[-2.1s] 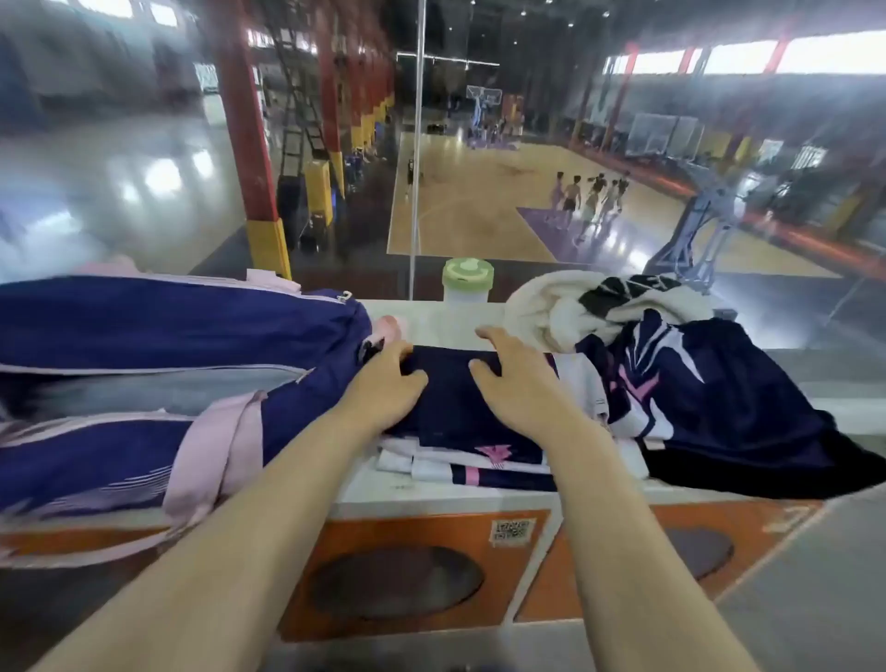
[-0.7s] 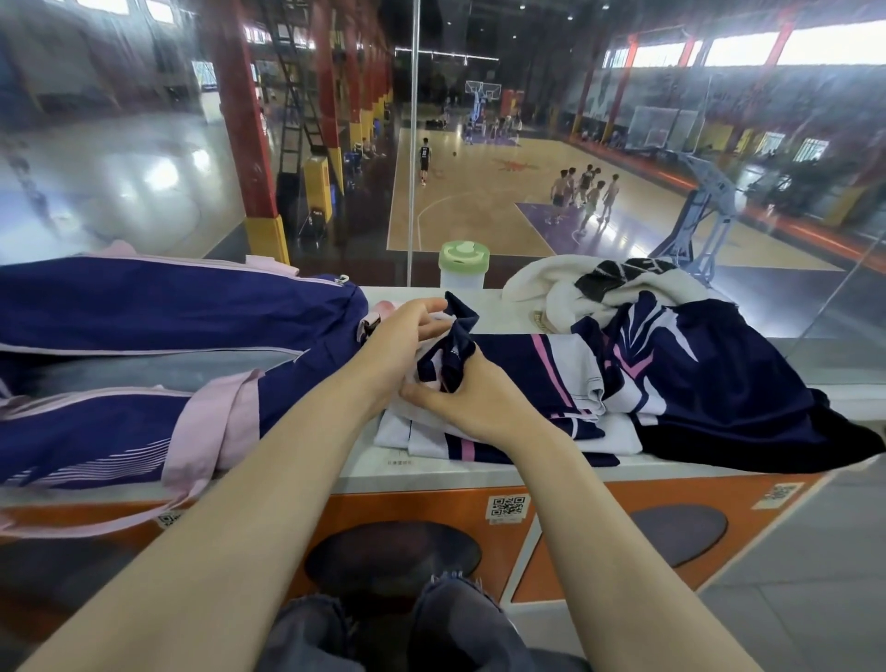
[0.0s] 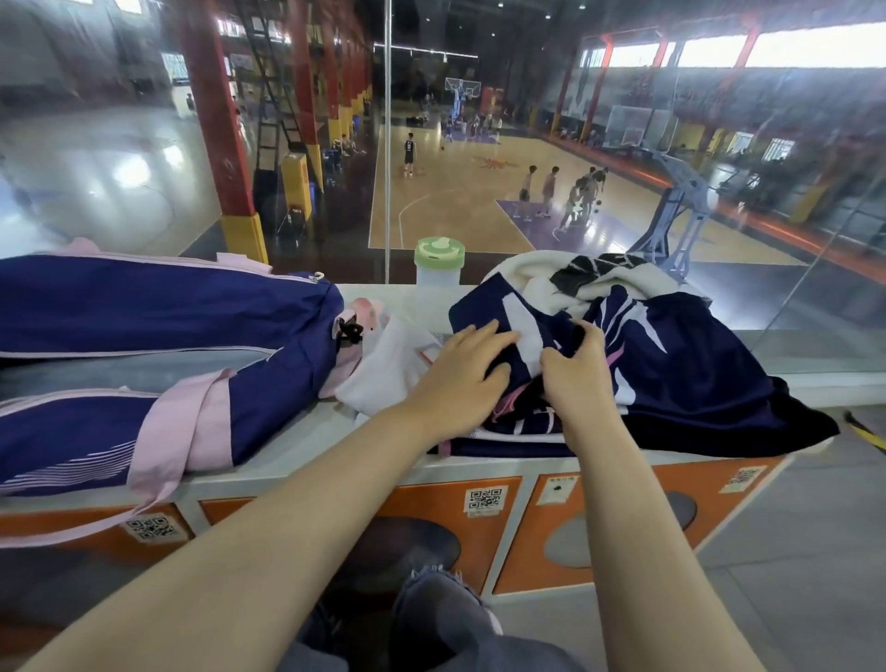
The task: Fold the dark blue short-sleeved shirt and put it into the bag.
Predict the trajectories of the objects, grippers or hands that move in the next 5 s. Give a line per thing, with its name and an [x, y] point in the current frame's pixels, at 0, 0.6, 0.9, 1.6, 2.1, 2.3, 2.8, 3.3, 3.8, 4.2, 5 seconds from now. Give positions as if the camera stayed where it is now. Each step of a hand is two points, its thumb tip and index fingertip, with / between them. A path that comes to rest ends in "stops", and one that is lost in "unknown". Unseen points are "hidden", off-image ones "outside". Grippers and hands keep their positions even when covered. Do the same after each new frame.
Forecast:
dark blue short-sleeved shirt: [519, 346] [519, 364] [512, 342] [307, 302] [175, 266] [112, 314] [165, 378] [153, 385] [174, 373] [200, 379] hidden
navy duffel bag with pink straps: [145, 367] [145, 367] [145, 367] [145, 367] [114, 369] [109, 387] [132, 391] [126, 372] [125, 371] [105, 375] [116, 385]
left hand: [503, 361]/[517, 329] [497, 350]/[483, 358] [510, 350]/[493, 331] [329, 303]/[334, 288] [173, 414]/[181, 406] [172, 446]/[179, 441] [95, 390]/[124, 391] [151, 286]/[168, 243] [204, 351]/[221, 316] [248, 376]/[241, 336] [290, 366]/[284, 346]
right hand: [549, 351]/[560, 321] [529, 375]/[527, 370] [500, 370]/[498, 357] [357, 311]/[357, 305] [267, 300]/[259, 290] [200, 342]/[179, 331] [245, 390]/[232, 376] [226, 373]/[226, 361] [218, 342]/[242, 344] [261, 394]/[271, 388] [269, 363]/[252, 328]

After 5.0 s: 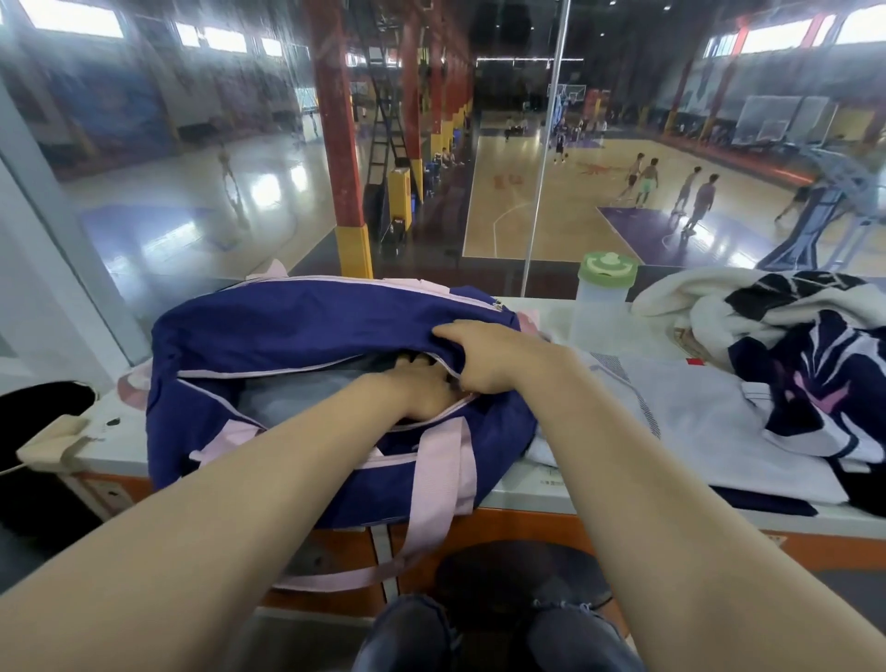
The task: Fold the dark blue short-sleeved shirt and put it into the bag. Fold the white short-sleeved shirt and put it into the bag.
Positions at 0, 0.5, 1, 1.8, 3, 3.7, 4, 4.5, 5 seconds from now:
white short-sleeved shirt: [678, 423] [678, 423] [678, 423] [665, 407] [596, 401] [651, 412] [629, 386] [632, 405] [638, 408]
navy duffel bag with pink straps: [339, 391] [335, 394] [306, 404] stops
left hand: [467, 382]/[454, 361] [448, 385]/[446, 391] [567, 345]/[568, 339] [524, 344]/[544, 362] [580, 358]/[598, 343] [680, 373]/[706, 323] [766, 409]/[733, 363] [615, 379]/[593, 376] [695, 385]/[650, 389]
right hand: [451, 378]/[432, 343] [482, 345]/[463, 336] [632, 378]/[617, 353] [612, 369]/[594, 381] [656, 371]/[630, 364] [705, 384]/[671, 377] [735, 384]/[722, 385] [727, 431]/[729, 374] [703, 425]/[730, 397]

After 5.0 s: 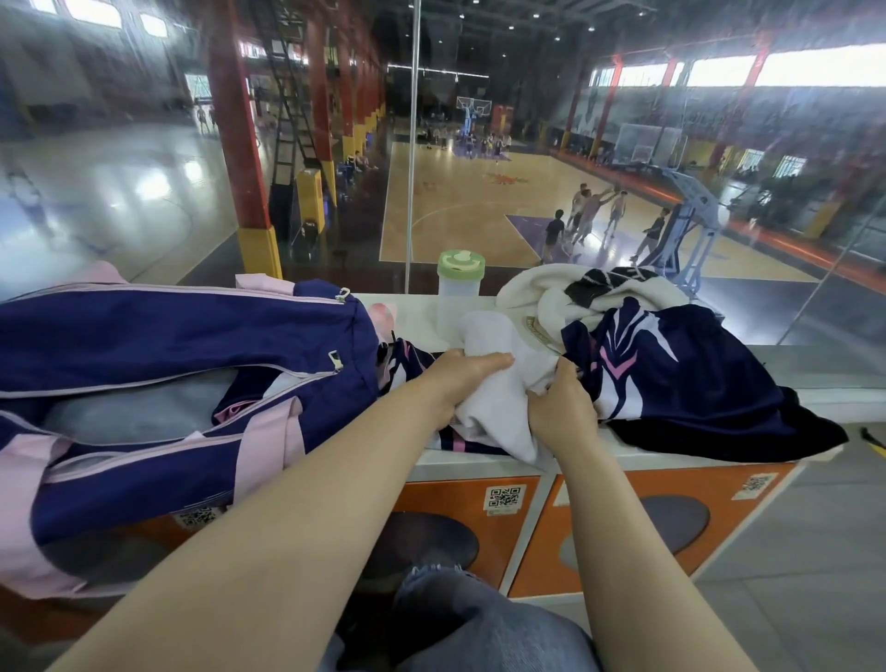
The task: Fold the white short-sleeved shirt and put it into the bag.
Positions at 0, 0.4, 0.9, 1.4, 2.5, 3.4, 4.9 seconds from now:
white short-sleeved shirt: [501, 388] [493, 378] [405, 354] [257, 331] [145, 392] [143, 398] [158, 391]
navy duffel bag with pink straps: [166, 405] [166, 405] [166, 405] [166, 405] [189, 401] [193, 382] [158, 389]
left hand: [512, 357]/[488, 365] [482, 359]/[473, 355] [399, 330]/[403, 315] [224, 331]/[251, 306] [79, 365]/[113, 341] [67, 298]/[81, 247] [235, 352]/[248, 322]
right hand: [527, 392]/[549, 368] [548, 394]/[577, 351] [412, 303]/[435, 325] [269, 271]/[308, 260] [66, 448]/[106, 378] [118, 464]/[98, 401] [265, 390]/[274, 380]

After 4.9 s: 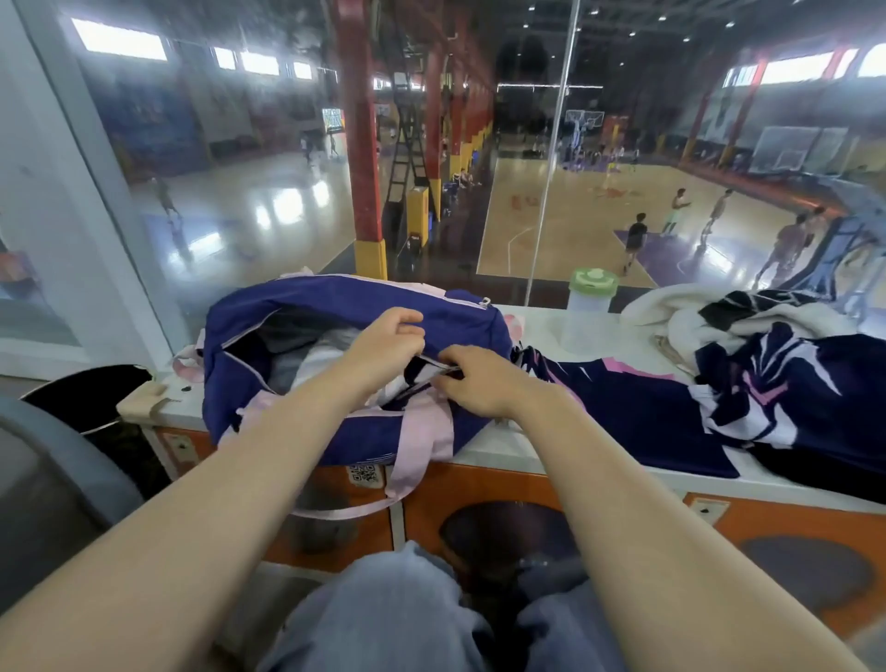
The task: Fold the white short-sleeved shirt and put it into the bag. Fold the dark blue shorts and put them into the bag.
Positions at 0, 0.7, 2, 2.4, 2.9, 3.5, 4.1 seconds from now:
dark blue shorts with pink stripe: [630, 412] [630, 407] [568, 402] [582, 411] [580, 409] [574, 413] [585, 422]
left hand: [416, 344]/[423, 321] [556, 388]/[532, 365] [519, 352]/[521, 305] [582, 383]/[611, 347] [581, 414]/[613, 384] [567, 387]/[556, 386] [585, 417]/[540, 365]
right hand: [434, 376]/[437, 370] [581, 398]/[585, 374] [601, 418]/[600, 384] [626, 361]/[594, 373] [625, 396]/[651, 378] [609, 410]/[611, 405] [594, 403]/[629, 412]

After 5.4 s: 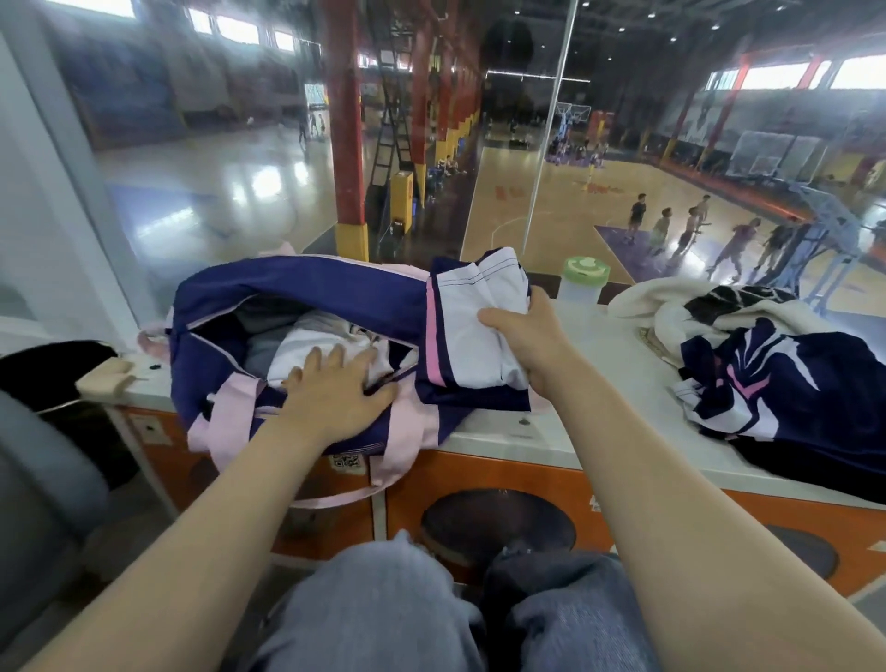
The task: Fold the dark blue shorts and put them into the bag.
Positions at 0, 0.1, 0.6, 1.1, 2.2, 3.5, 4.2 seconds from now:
dark blue shorts with pink stripe: [473, 333] [469, 331] [469, 336] [431, 346] [352, 324] [318, 345] [299, 335]
navy duffel bag with pink straps: [318, 349] [327, 352] [390, 356] [404, 354] [399, 344] stops
left hand: [395, 379]/[371, 346] [414, 392]/[401, 356] [473, 406]/[454, 361] [320, 368]/[318, 357] [276, 360]/[284, 349] [277, 355]/[279, 342] [363, 348]/[367, 322]
right hand: [481, 312]/[504, 295] [477, 310]/[499, 295] [475, 310]/[496, 295] [424, 320]/[443, 300] [343, 308]/[372, 304] [286, 341]/[293, 326] [395, 333]/[395, 311]

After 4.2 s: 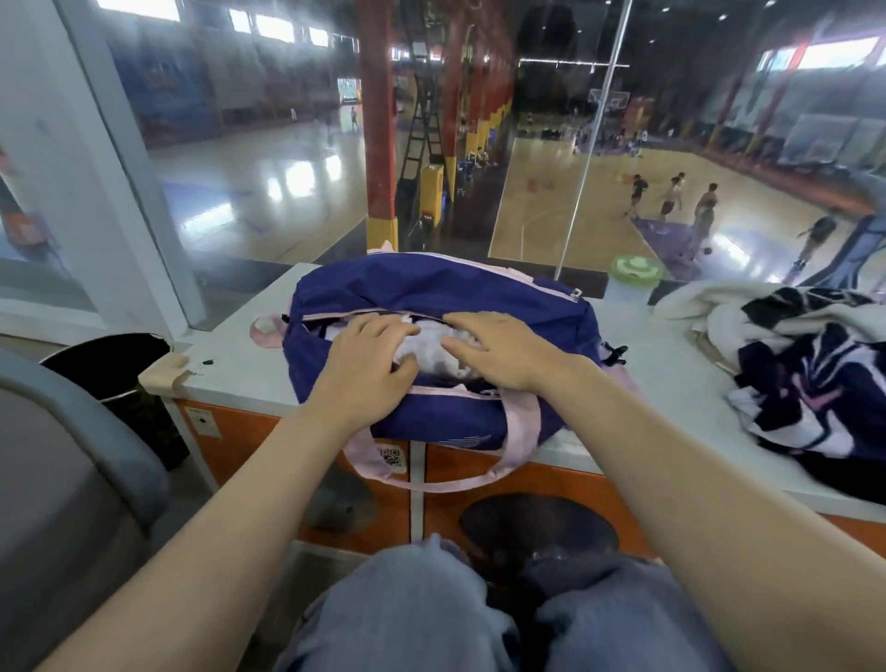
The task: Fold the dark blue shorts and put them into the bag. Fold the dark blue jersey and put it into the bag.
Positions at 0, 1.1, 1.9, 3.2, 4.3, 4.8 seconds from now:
dark blue jersey with white and pink pattern: [820, 391] outside [779, 404] [711, 402] [718, 409] [731, 423]
left hand: [414, 351]/[416, 325] [744, 435]/[734, 409] [692, 369]/[695, 392] [721, 456]/[726, 434] [677, 424]/[709, 404] [667, 391]/[689, 408]
right hand: [445, 336]/[443, 313] [789, 454]/[809, 407] [712, 427]/[715, 419] [764, 396]/[752, 388] [827, 419]/[784, 408] [885, 447]/outside

